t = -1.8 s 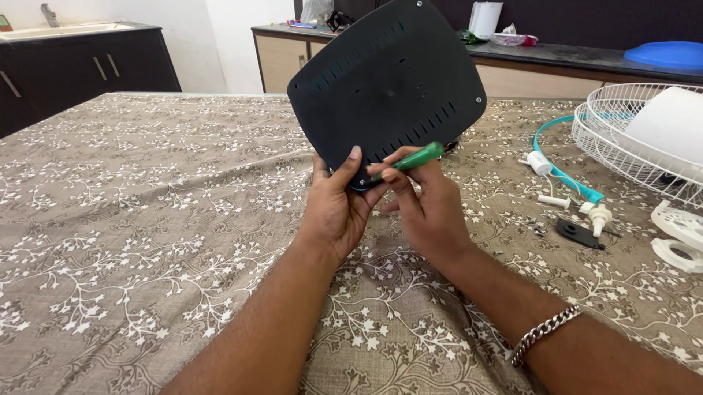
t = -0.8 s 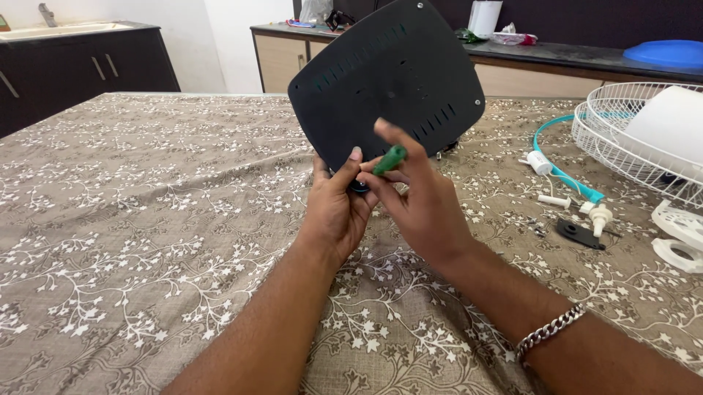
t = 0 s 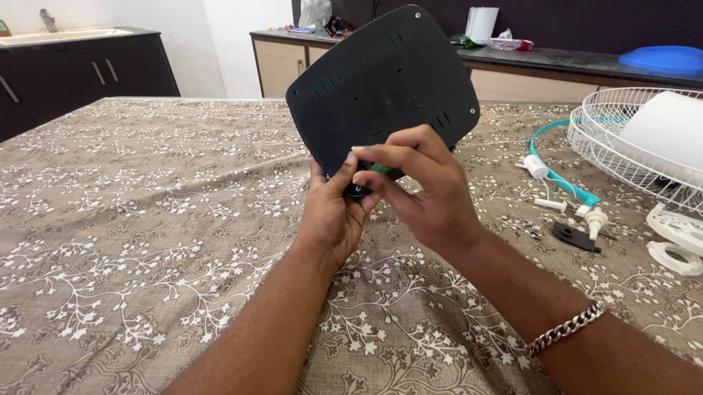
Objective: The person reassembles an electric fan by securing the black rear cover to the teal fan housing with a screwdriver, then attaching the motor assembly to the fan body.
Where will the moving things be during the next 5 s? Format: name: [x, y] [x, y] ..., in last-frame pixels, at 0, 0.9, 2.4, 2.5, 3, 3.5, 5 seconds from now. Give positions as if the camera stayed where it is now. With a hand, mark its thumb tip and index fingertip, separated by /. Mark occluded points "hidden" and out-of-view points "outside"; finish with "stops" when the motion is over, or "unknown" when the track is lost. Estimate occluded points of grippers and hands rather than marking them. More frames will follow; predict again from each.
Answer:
teal fan base with black cover: [383, 99] [388, 101] [393, 104] [394, 106] [390, 103] [388, 105] [405, 142]
green screwdriver: [379, 169] [389, 175] [396, 169] [392, 173] [388, 174] [386, 177] [513, 224]
left hand: [349, 154]/[340, 136] [351, 153]/[343, 139] [356, 153]/[347, 141] [356, 154]/[347, 140] [353, 154]/[345, 140] [351, 156]/[344, 143] [352, 169]/[339, 149]
right hand: [364, 177]/[359, 143] [376, 187]/[377, 145] [377, 183]/[383, 140] [376, 184]/[380, 142] [377, 182]/[374, 151] [377, 187]/[372, 158] [485, 256]/[503, 252]

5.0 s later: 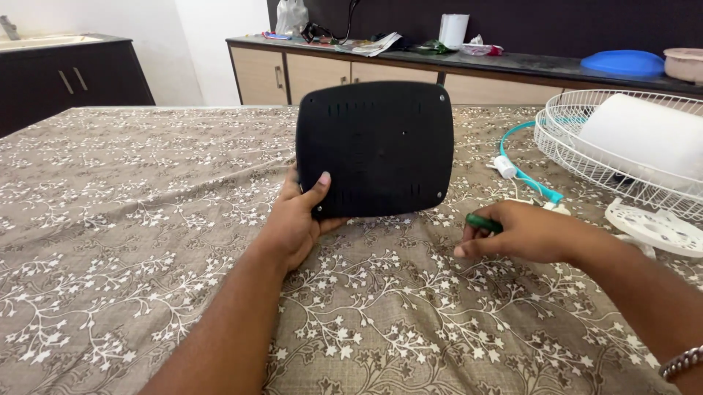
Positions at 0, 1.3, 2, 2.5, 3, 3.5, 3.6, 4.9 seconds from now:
teal fan base with black cover: [376, 148] [365, 167] [381, 160] [376, 162] [375, 162] [375, 165] [375, 164] [368, 166]
green screwdriver: [483, 224] [382, 128] [332, 120] [326, 114] [373, 154] [364, 222] [375, 212] [457, 175]
left hand: [324, 177]/[312, 157] [309, 147]/[305, 149] [294, 140]/[303, 125] [299, 143]/[297, 112] [328, 125]/[303, 113] [314, 132]/[308, 113] [322, 132]/[304, 114] [305, 131]/[285, 122]
right hand: [458, 256]/[476, 252] [360, 141]/[358, 146] [311, 128]/[306, 128] [303, 121]/[302, 125] [347, 155]/[358, 164] [345, 227]/[359, 219] [355, 213]/[367, 205] [432, 159]/[444, 171]

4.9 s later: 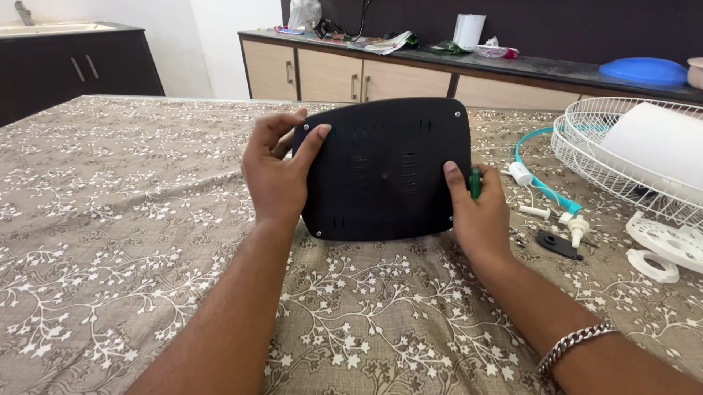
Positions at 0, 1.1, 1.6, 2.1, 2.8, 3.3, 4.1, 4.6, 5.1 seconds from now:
green screwdriver: [475, 183] [477, 183] [476, 184] [478, 177] [385, 123] [342, 134] [336, 137] [317, 122] [320, 125]
left hand: [320, 131]/[300, 121] [315, 132]/[300, 119] [314, 134]/[303, 119] [313, 134]/[303, 119] [312, 133]/[301, 123] [313, 136]/[301, 120] [314, 134]/[306, 118] [314, 133]/[309, 123] [308, 142]/[302, 113]
right hand: [450, 166]/[461, 178] [452, 166]/[460, 177] [451, 166]/[460, 178] [461, 164]/[456, 175] [370, 134]/[376, 121] [322, 142]/[327, 121] [319, 147]/[329, 126] [314, 145]/[318, 101] [313, 155]/[289, 138]

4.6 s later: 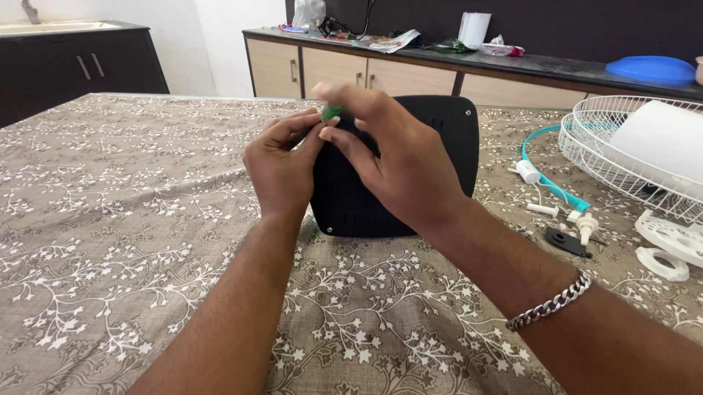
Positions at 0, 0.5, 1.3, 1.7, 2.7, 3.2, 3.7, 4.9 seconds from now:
green screwdriver: [331, 113] [333, 116] [336, 121] [337, 127] [345, 135] [336, 130] [327, 124] hidden
right hand: [327, 137]/[331, 92] [325, 147]/[303, 130] [324, 149]/[299, 115] [327, 147]/[295, 126] [324, 138]/[313, 110] [323, 138]/[313, 111] [321, 144]/[308, 97] [323, 134]/[297, 97]

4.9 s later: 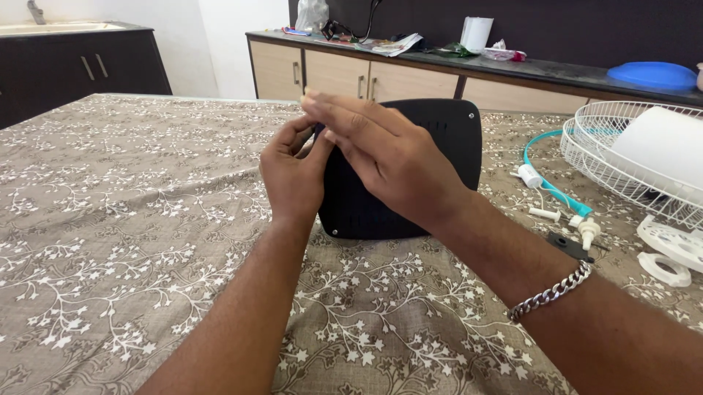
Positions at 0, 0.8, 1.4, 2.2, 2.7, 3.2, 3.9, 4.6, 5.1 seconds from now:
right hand: [332, 141]/[308, 104] [341, 134]/[331, 116] [332, 141]/[301, 111] [342, 145]/[309, 116] [354, 153]/[325, 133] [352, 151]/[326, 141] [358, 143]/[328, 118] [347, 133]/[318, 97] [336, 127]/[320, 96]

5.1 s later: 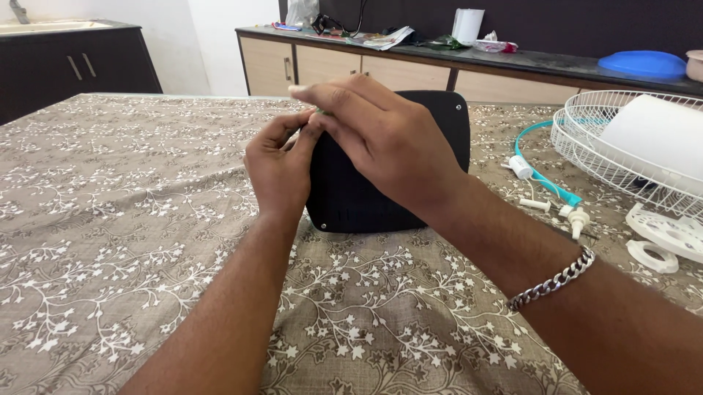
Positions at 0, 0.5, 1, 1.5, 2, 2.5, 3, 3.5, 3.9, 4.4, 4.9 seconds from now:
teal fan base with black cover: [387, 162] [385, 162] [383, 161] [378, 159] [291, 185] [251, 184] [254, 180] [251, 172] [223, 155] [214, 162] [214, 162]
green screwdriver: [322, 112] [328, 119] [334, 125] [538, 146] [493, 220] [487, 252] [487, 251] [487, 251] [487, 251] [487, 251] hidden
left hand: [315, 123]/[314, 115] [311, 123]/[294, 101] [311, 125]/[280, 98] [300, 114]/[309, 135] [203, 96]/[242, 127] [162, 93]/[204, 122] [199, 75]/[185, 88] [277, 189]/[275, 108] [208, 172]/[221, 127] [360, 166]/[353, 139] [379, 215]/[358, 192]
right hand: [316, 119]/[297, 86] [310, 133]/[285, 92] [335, 136]/[335, 121] [535, 92]/[523, 121] [469, 228]/[477, 210] [458, 230]/[467, 215] [425, 165]/[435, 176] [419, 152]/[411, 167] [428, 151]/[421, 163] [437, 156]/[427, 167] [433, 165]/[419, 177]

